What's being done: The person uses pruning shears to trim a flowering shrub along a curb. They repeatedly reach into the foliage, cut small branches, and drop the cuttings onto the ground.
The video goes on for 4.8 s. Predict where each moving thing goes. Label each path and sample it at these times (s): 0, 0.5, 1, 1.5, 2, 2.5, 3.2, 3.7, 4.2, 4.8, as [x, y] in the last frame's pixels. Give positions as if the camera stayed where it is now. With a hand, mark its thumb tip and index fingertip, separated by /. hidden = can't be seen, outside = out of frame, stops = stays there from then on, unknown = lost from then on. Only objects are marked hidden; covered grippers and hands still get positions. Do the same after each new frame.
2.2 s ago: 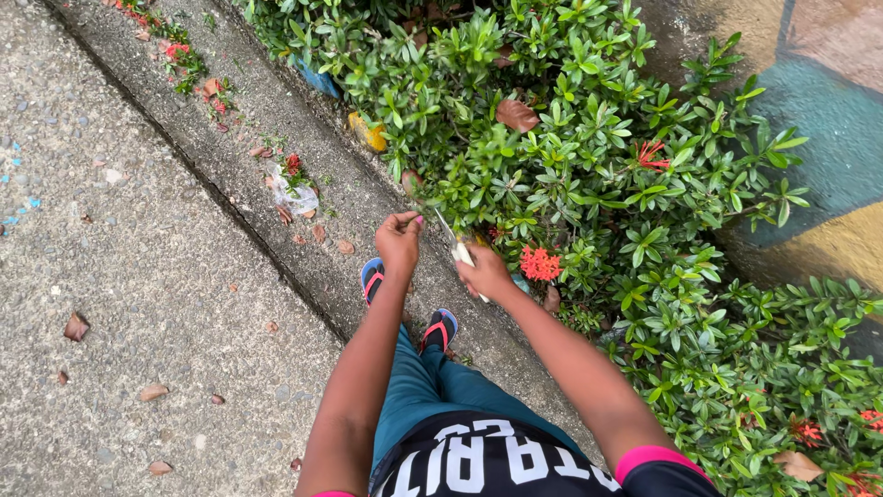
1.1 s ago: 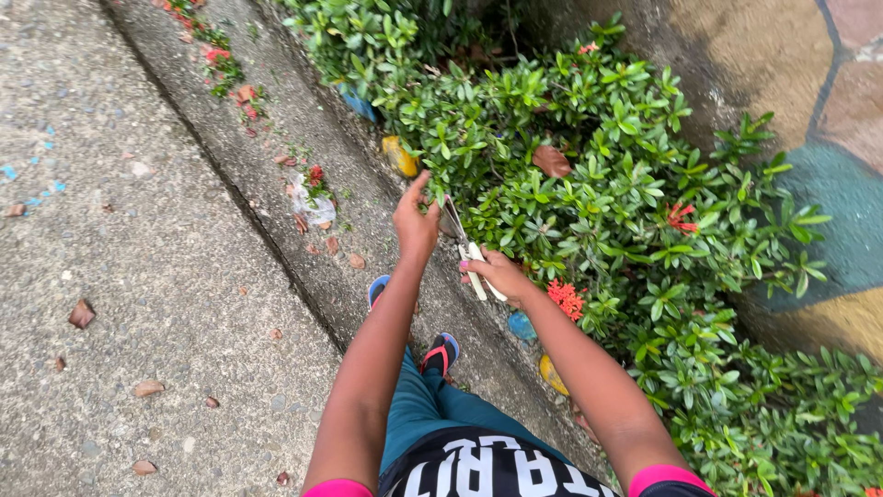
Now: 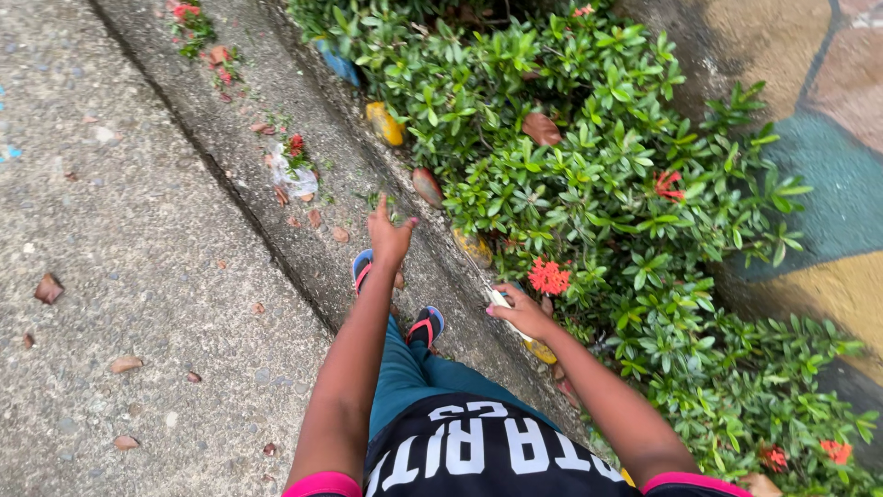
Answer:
white-handled pruning shears: [495, 297] [485, 252] [510, 313] [513, 313] [488, 267] [557, 371] [551, 334] [575, 364] [661, 392] [632, 365]
small green leafy sprig: hidden hidden hidden hidden hidden hidden [509, 310] [475, 291] hidden hidden
left hand: [414, 219]/[381, 193] [456, 228]/[455, 228] [456, 242]/[432, 214] [460, 242]/[459, 237] [456, 235]/[456, 234] [514, 298]/[501, 266] [495, 303]/[498, 301] [471, 295]/[468, 288] [627, 366]/[668, 328] [647, 356]/[654, 354]
right hand: [490, 311]/[492, 289] [474, 261]/[480, 245] [503, 326]/[511, 310] [506, 328]/[514, 315] [479, 276]/[486, 270] [548, 384]/[559, 365] [540, 330]/[545, 342] [566, 379]/[577, 356] [650, 413]/[683, 389] [627, 380]/[638, 358]

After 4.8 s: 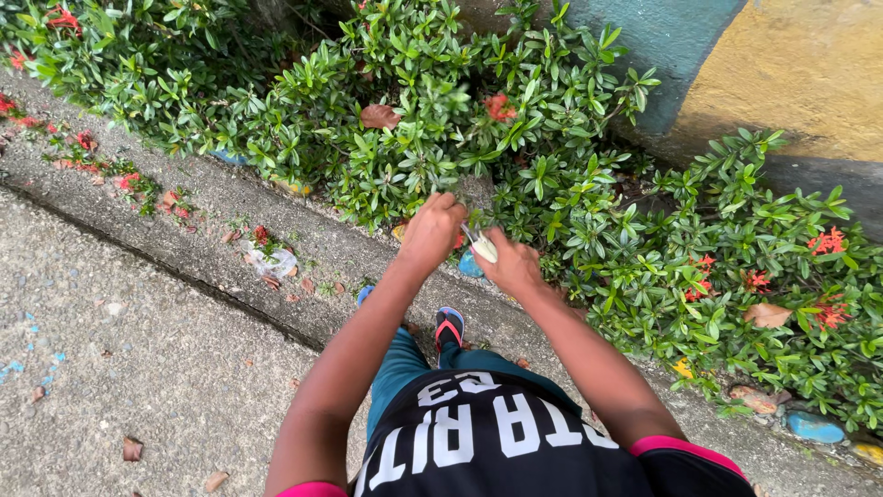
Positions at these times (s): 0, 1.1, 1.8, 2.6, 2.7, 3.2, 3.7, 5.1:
white-handled pruning shears: [480, 243] [471, 191] [402, 156] [466, 147] [459, 148] [430, 126] [550, 100] [531, 38]
left hand: [454, 222]/[460, 217] [389, 153]/[390, 93] [363, 123]/[372, 125] [413, 74]/[403, 48] [430, 99]/[408, 85] [427, 72]/[424, 74] outside [494, 8]/outside
right hand: [476, 257]/[488, 235] [471, 217]/[492, 176] [402, 178]/[418, 142] [446, 168]/[481, 142] [440, 166]/[474, 140] [418, 142]/[437, 127] [536, 130]/[574, 94] [525, 71]/[557, 32]

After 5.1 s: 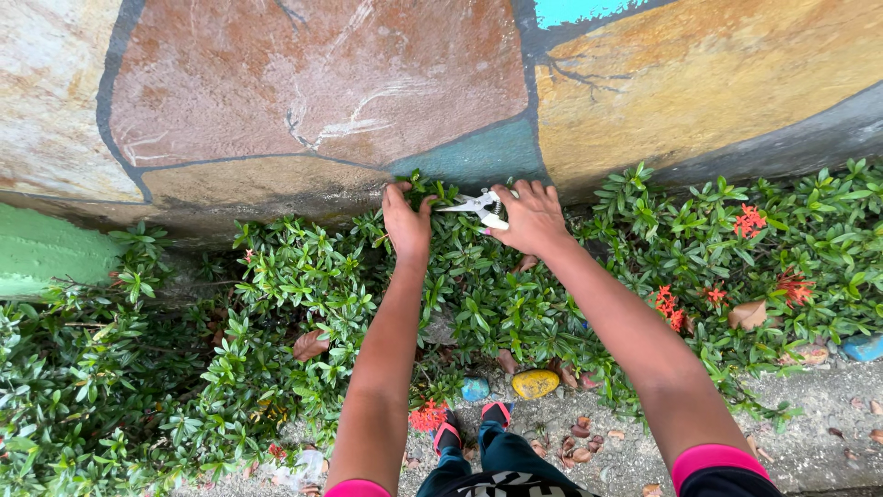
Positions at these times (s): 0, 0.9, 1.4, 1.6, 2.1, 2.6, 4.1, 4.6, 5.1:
white-handled pruning shears: [477, 206] [477, 207] [485, 213] [483, 215] [476, 235] [467, 239] [736, 423] [679, 359] [647, 359]
left hand: [432, 197]/[406, 187] [433, 177]/[414, 180] [451, 214]/[451, 190] [443, 215]/[452, 205] [430, 217]/[434, 209] [413, 234]/[417, 227] [625, 344]/[618, 328] [611, 308]/[612, 308] [606, 309]/[604, 305]
right hand: [488, 236]/[497, 188] [483, 238]/[496, 189] [491, 243]/[498, 193] [490, 243]/[495, 194] [477, 256]/[489, 221] [476, 265]/[482, 217] [713, 440]/[744, 403] [682, 365]/[664, 364] [648, 378]/[648, 377]

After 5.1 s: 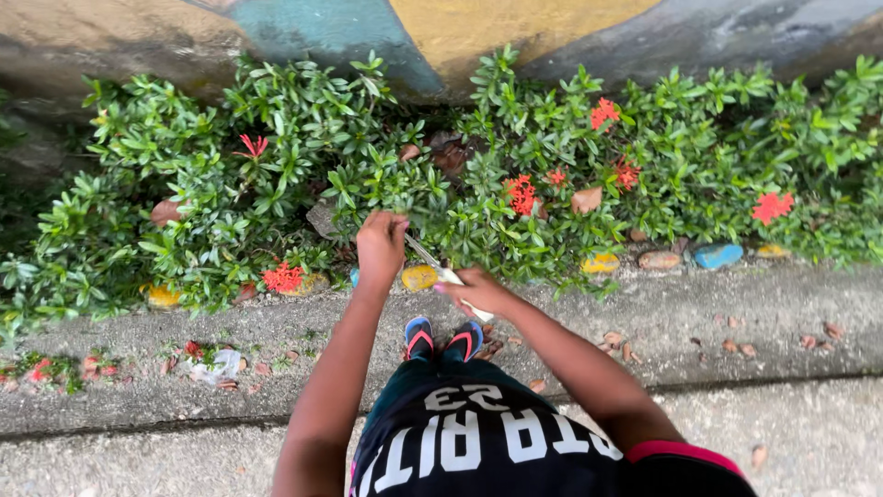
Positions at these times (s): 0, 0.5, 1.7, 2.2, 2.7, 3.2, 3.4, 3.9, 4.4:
white-handled pruning shears: [444, 275] [500, 273] [432, 242] [484, 273] [527, 222] [596, 251] [582, 238] [560, 242] [534, 205]
left hand: [403, 221]/[401, 217] [417, 233]/[423, 228] [407, 208]/[424, 205] [411, 185]/[421, 184] [451, 200]/[459, 176] [492, 200]/[494, 176] [522, 220]/[533, 188] [485, 189]/[488, 193] [477, 196]/[484, 172]
right hand: [438, 289]/[446, 293] [496, 298]/[526, 259] [420, 266]/[459, 239] [460, 286]/[497, 273] [512, 251]/[553, 223] [581, 282]/[623, 249] [576, 271]/[614, 231] [557, 271]/[579, 243] [531, 236]/[555, 188]

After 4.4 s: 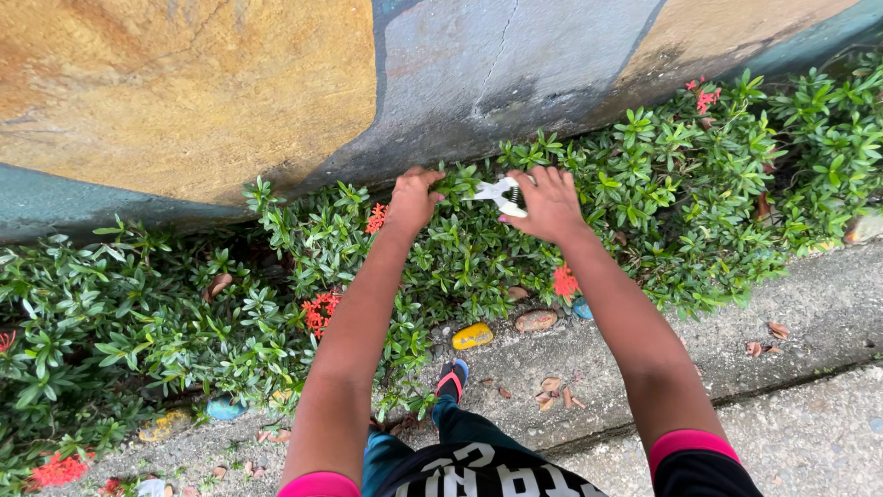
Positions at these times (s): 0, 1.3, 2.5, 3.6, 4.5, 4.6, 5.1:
white-handled pruning shears: [498, 193] [400, 201] [452, 212] [558, 237] [493, 289] [497, 295] [440, 313]
left hand: [442, 198]/[443, 173] [347, 211]/[344, 177] [345, 251]/[343, 241] [380, 230]/[375, 222] [443, 279]/[439, 279] [414, 291]/[413, 290] [397, 297]/[399, 292]
right hand: [502, 223]/[513, 173] [415, 230]/[418, 180] [470, 233]/[461, 188] [541, 270]/[575, 235] [494, 303]/[501, 306] [503, 304]/[489, 311] [445, 297]/[431, 332]

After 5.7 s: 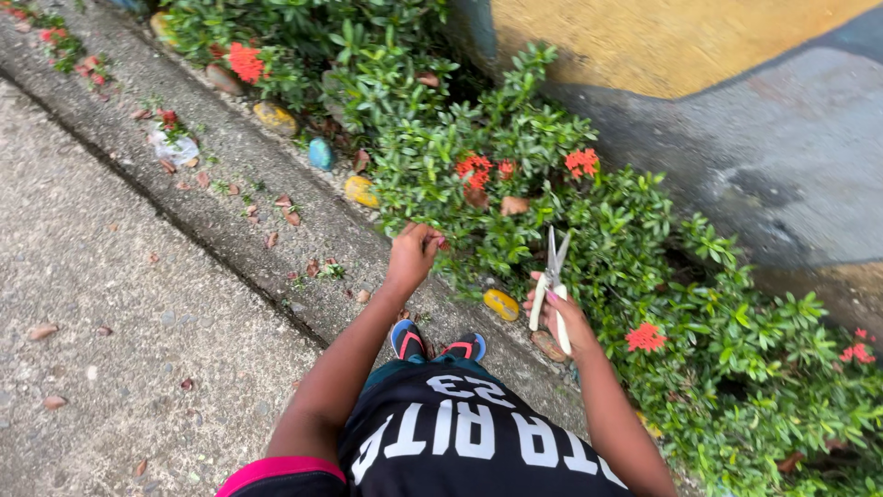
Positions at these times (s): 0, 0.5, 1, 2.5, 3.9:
white-handled pruning shears: [550, 283] [411, 204] [396, 206] [370, 171] [386, 225]
left hand: [441, 238]/[435, 236] [306, 187]/[304, 185] [313, 191]/[298, 178] [302, 195]/[296, 194] [330, 191]/[330, 191]
right hand: [547, 290]/[534, 275] [422, 227]/[398, 196] [406, 231]/[388, 210] [351, 167]/[357, 172] [378, 234]/[384, 224]

